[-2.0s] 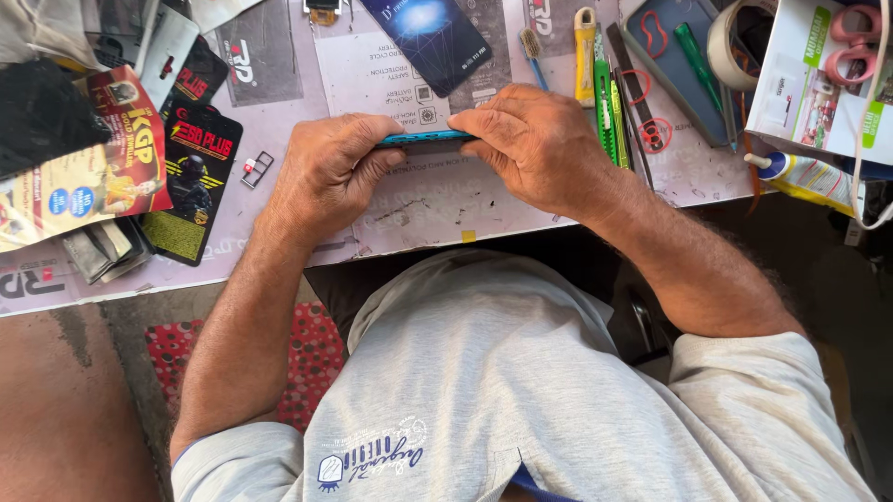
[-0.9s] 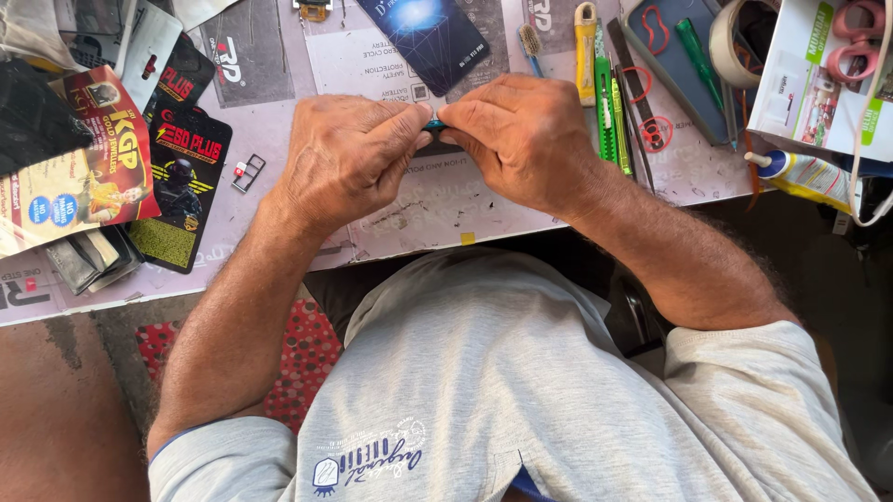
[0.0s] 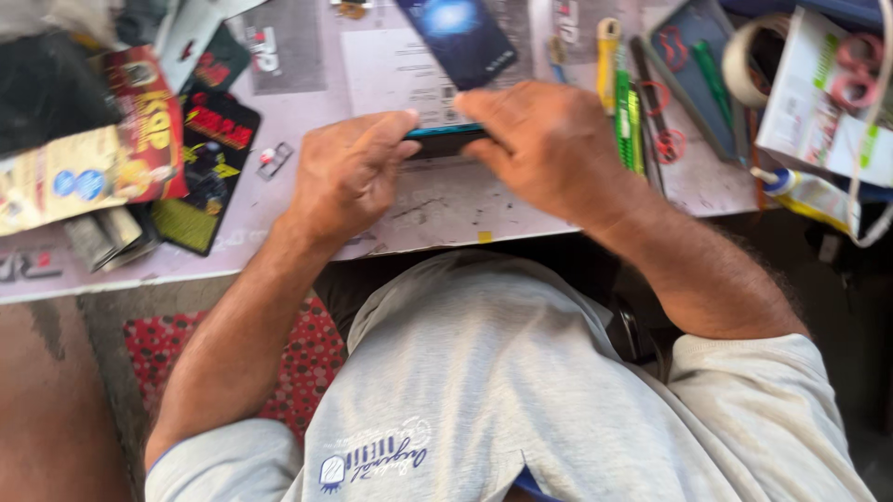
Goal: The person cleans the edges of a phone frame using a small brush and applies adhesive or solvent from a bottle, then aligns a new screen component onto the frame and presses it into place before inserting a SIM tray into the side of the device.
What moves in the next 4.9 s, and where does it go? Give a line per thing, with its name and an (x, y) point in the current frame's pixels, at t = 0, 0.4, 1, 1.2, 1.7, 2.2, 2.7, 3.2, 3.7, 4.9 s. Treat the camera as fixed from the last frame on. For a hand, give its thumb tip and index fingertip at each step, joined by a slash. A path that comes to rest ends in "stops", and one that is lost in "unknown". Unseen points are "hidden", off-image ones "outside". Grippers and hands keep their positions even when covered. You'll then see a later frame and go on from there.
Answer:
teal smartphone: (444, 137) (502, 124) (496, 126) (496, 126) (550, 122) (537, 117) (496, 130) (524, 73) (483, 116) (474, 173)
small black SIM tray: (275, 159) (275, 159) (275, 159) (275, 159) (275, 159) (275, 159) (275, 159) (275, 159) (275, 159) (267, 185)
left hand: (413, 144)/(410, 117) (455, 137)/(452, 99) (515, 124)/(527, 103) (514, 126)/(528, 105) (511, 124)/(516, 93) (501, 110)/(502, 81) (426, 83)/(419, 52) (441, 110)/(435, 80) (405, 84)/(412, 59) (285, 178)/(277, 179)
right hand: (475, 146)/(472, 104) (534, 139)/(543, 105) (534, 135)/(545, 105) (532, 136)/(548, 108) (540, 152)/(554, 114) (520, 134)/(545, 98) (492, 125)/(512, 106) (578, 76)/outside (540, 151)/(556, 112) (475, 178)/(486, 123)

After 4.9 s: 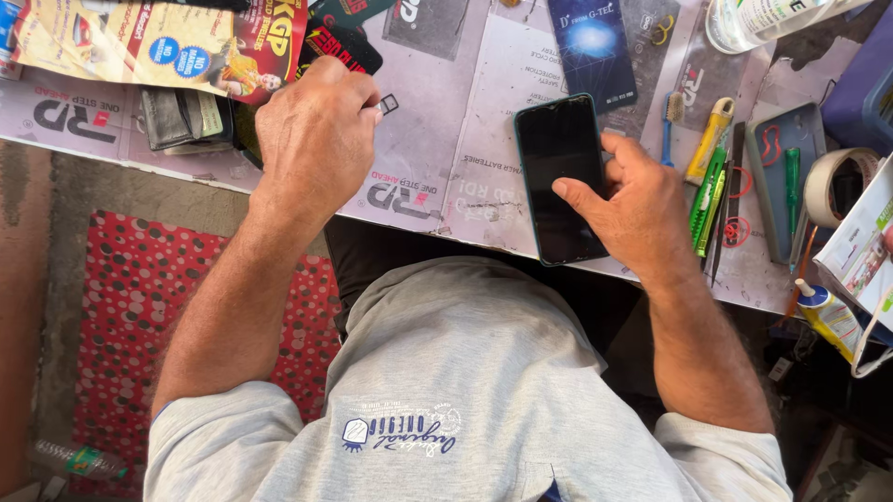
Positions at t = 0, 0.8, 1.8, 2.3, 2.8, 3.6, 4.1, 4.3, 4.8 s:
small black SIM tray: (385, 106) (382, 108) (404, 121) (458, 138) (524, 157) (541, 175) (541, 174) (549, 168) (548, 168)
small red SIM card: hidden hidden (523, 146) (529, 171) (547, 173) (542, 177) (560, 180) stops
left hand: (381, 110)/(372, 107) (380, 101)/(373, 93) (402, 117)/(400, 111) (412, 135)/(402, 127) (511, 174)/(509, 149) (518, 182)/(524, 168) (515, 177)/(518, 167) (522, 181)/(523, 170) (531, 181)/(528, 174)
right hand: (558, 186)/(587, 140) (398, 109)/(389, 89) (528, 149)/(535, 143) (530, 170)/(527, 160) (549, 182)/(551, 168) (544, 183)/(561, 152) (559, 192)/(561, 155) (551, 195)/(549, 161) (551, 196)/(547, 161)

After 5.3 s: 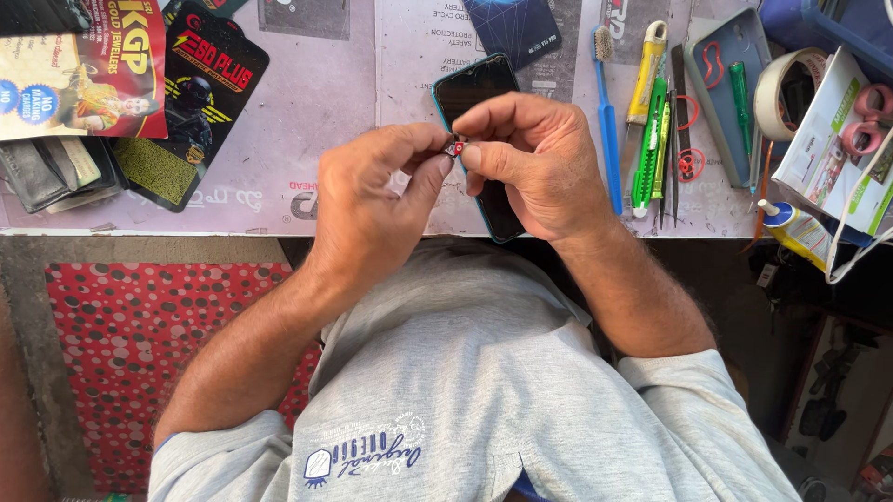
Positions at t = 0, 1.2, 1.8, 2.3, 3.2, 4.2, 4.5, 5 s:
teal smartphone: (491, 148) (491, 148) (491, 148) (479, 145) (522, 165) (520, 161) (514, 151) (500, 154)
small black SIM tray: (455, 145) (463, 152) (433, 136) (405, 95) (476, 109) (468, 108) (451, 112) (450, 104)
small red SIM card: (458, 148) (459, 159) hidden hidden (471, 105) hidden hidden hidden
left hand: (442, 158)/(439, 143) (457, 171)/(462, 155) (423, 142)/(430, 141) (395, 104)/(398, 99) (460, 108)/(471, 104) (452, 109)/(464, 103) (441, 111)/(448, 106) (441, 102)/(441, 64)
right hand: (472, 152)/(465, 124) (471, 159)/(483, 109) (477, 166)/(506, 105) (465, 172)/(507, 94) (547, 145)/(496, 76) (537, 143)/(500, 69) (519, 148)/(522, 56) (498, 153)/(520, 54)

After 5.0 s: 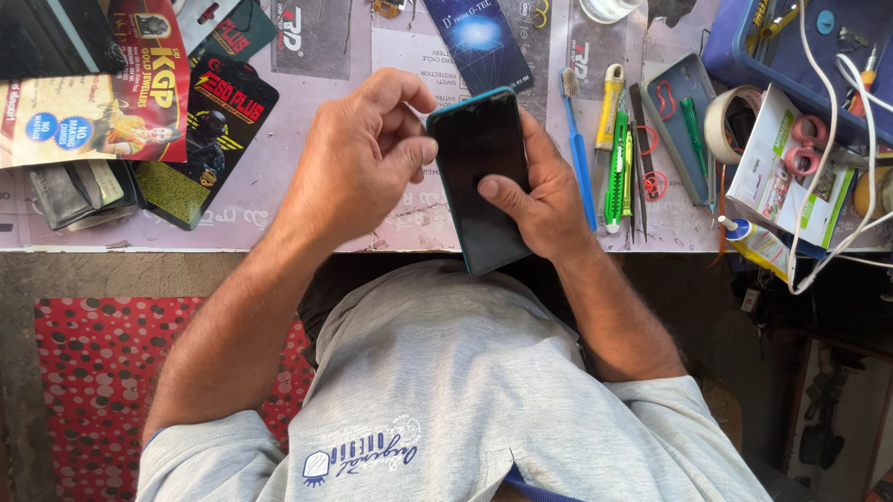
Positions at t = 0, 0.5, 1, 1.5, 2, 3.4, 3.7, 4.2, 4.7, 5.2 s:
teal smartphone: (484, 181) (492, 181) (489, 184) (484, 151) (410, 150) (433, 139) (426, 140) (446, 141) (440, 144) (531, 122)
left hand: (433, 141)/(432, 110) (437, 140)/(452, 90) (442, 136)/(446, 96) (445, 126)/(453, 85) (398, 139)/(389, 119) (426, 153)/(375, 63) (421, 152)/(368, 62) (429, 160)/(394, 53) (425, 160)/(382, 69) (527, 204)/(548, 129)
right hand: (484, 182)/(499, 101) (498, 170)/(484, 106) (491, 173)/(479, 109) (487, 163)/(500, 82) (494, 148)/(501, 122) (615, 214)/(639, 192) (610, 220)/(628, 194) (579, 215)/(592, 198) (632, 177)/(638, 160) (673, 220)/(693, 213)

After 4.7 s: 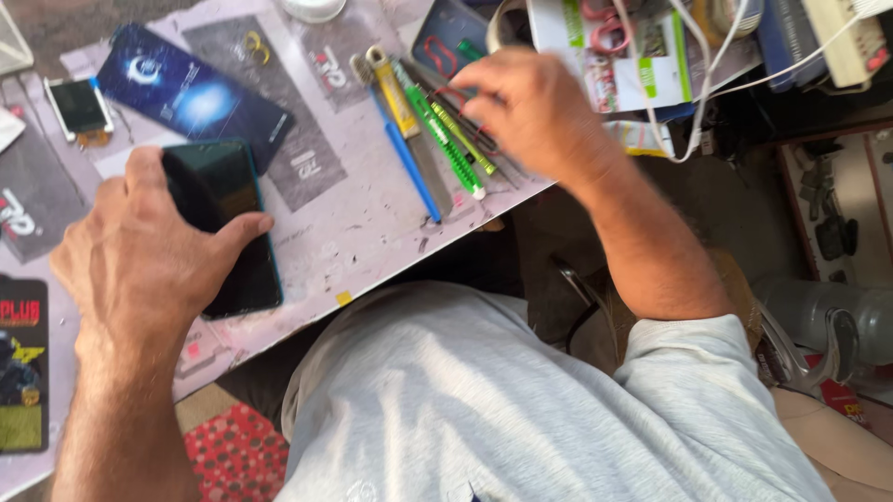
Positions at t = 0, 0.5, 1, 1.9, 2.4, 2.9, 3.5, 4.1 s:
teal smartphone: (222, 229) (216, 191) stops
metal pry tool with blue and black handle: hidden hidden hidden (582, 69) (582, 69) (588, 83) (595, 96) (566, 113)
roll of tape: (516, 28) (516, 28) (516, 28) (516, 28) (515, 44) (504, 73) hidden hidden
white and green leaflet: (614, 49) (614, 49) (614, 49) (628, 39) (625, 54) (631, 58) (614, 49) (602, 44)
pink-handled scissors: (608, 25) (608, 25) (608, 25) (634, 14) (633, 20) (637, 27) (634, 21) (610, 7)
left hand: (262, 226)/(156, 178) (371, 209)/(333, 131) (461, 201)/(458, 102) (465, 194)/(452, 116) (451, 90)/(478, 73) (473, 135)/(480, 100) (566, 71)/(579, 63) (528, 131)/(529, 106)
right hand: (468, 107)/(461, 86) (533, 124)/(546, 105) (509, 149)/(518, 122) (624, 87)/(638, 82) (644, 89)/(662, 84) (620, 109)/(638, 104) (667, 80)/(687, 80) (564, 175)/(563, 93)

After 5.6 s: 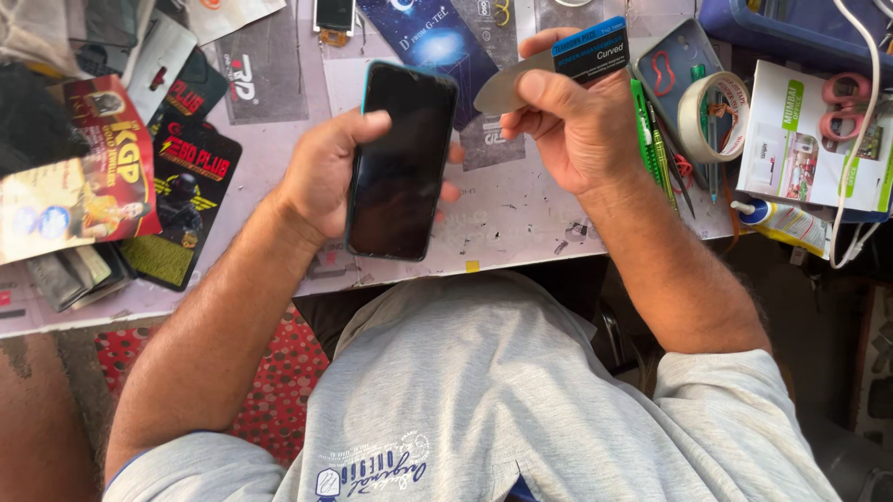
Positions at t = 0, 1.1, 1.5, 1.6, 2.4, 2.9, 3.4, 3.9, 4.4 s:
teal smartphone: (400, 162) (405, 141) (405, 143) (405, 144) (405, 157) (410, 157) (411, 160) (383, 152) (418, 145)
metal pry tool with blue and black handle: (558, 64) (546, 65) (546, 67) (546, 67) (544, 76) (550, 70) (555, 73) (548, 80) (507, 122)
left hand: (384, 119)/(439, 119) (406, 145)/(439, 134) unknown
right hand: (534, 79)/(530, 47) (509, 85)/(512, 74) (509, 86)/(512, 75) (509, 87)/(513, 75) (505, 95)/(504, 89) (508, 92)/(507, 84) (514, 95)/(514, 90) (511, 104)/(517, 97) (572, 144)/(588, 109)

